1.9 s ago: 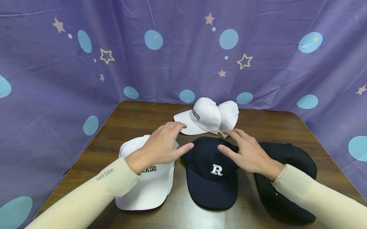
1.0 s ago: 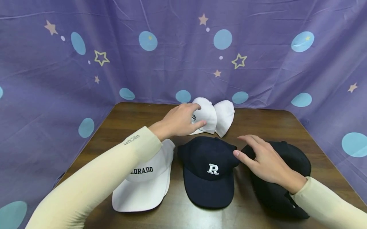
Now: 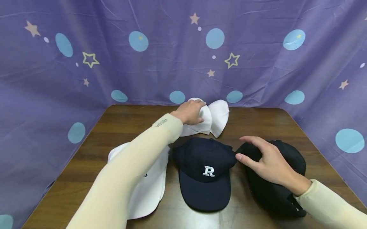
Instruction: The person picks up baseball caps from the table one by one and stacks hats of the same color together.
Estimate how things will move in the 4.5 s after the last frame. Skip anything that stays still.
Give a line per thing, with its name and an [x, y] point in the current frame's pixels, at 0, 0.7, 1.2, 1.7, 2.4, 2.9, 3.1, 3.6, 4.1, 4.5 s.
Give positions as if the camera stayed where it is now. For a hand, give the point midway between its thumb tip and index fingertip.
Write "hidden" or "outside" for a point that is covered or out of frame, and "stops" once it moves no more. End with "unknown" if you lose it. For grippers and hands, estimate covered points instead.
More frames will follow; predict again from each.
white COLORADO baseball cap: [198, 121] [196, 123] [191, 127] [183, 127] [178, 117] [171, 108] [168, 109] [162, 111] [154, 115] [144, 129]
left hand: [201, 112] [194, 114] [192, 118] [187, 117] [181, 104] [174, 93] [171, 93] [165, 95] [161, 97] [154, 111]

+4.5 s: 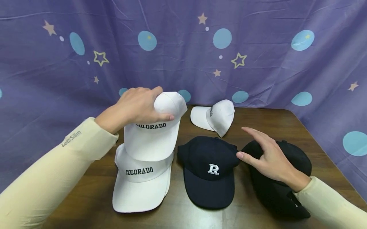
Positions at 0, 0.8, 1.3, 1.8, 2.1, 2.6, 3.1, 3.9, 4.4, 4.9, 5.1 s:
white COLORADO baseball cap: [154, 125] [147, 139] [141, 149] [144, 163] [142, 171] stops
left hand: [162, 109] [153, 123] [150, 132] [149, 141] [152, 148] [153, 149] [155, 146] [154, 143] [152, 139] [159, 139] [164, 140]

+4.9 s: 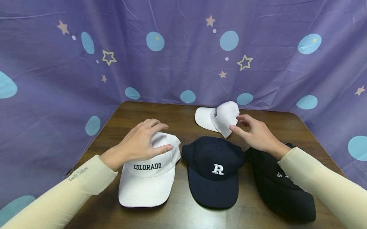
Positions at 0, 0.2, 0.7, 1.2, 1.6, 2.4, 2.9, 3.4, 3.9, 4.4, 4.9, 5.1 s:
white COLORADO baseball cap: [220, 118] [220, 118] [220, 118] [219, 119] [219, 118] [219, 118] [223, 118] [227, 117] [224, 110] [218, 104] [207, 108] [202, 112]
left hand: [166, 138] [171, 139] [181, 141] [189, 144] [195, 145] [195, 146] [194, 145] [190, 141] [181, 136] [167, 129] [156, 124] [151, 123]
right hand: [229, 122] [229, 119] [228, 113] [233, 111] [233, 114] [229, 114] [233, 110] [235, 104] [232, 97] [229, 90] [220, 92] [217, 94]

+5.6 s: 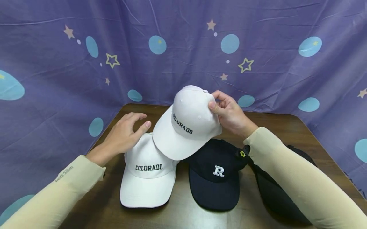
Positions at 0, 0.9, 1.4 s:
white COLORADO baseball cap: [188, 123] [157, 146] [153, 155]
left hand: [144, 120] [130, 113] [124, 107]
right hand: [204, 103] [169, 126] [163, 130]

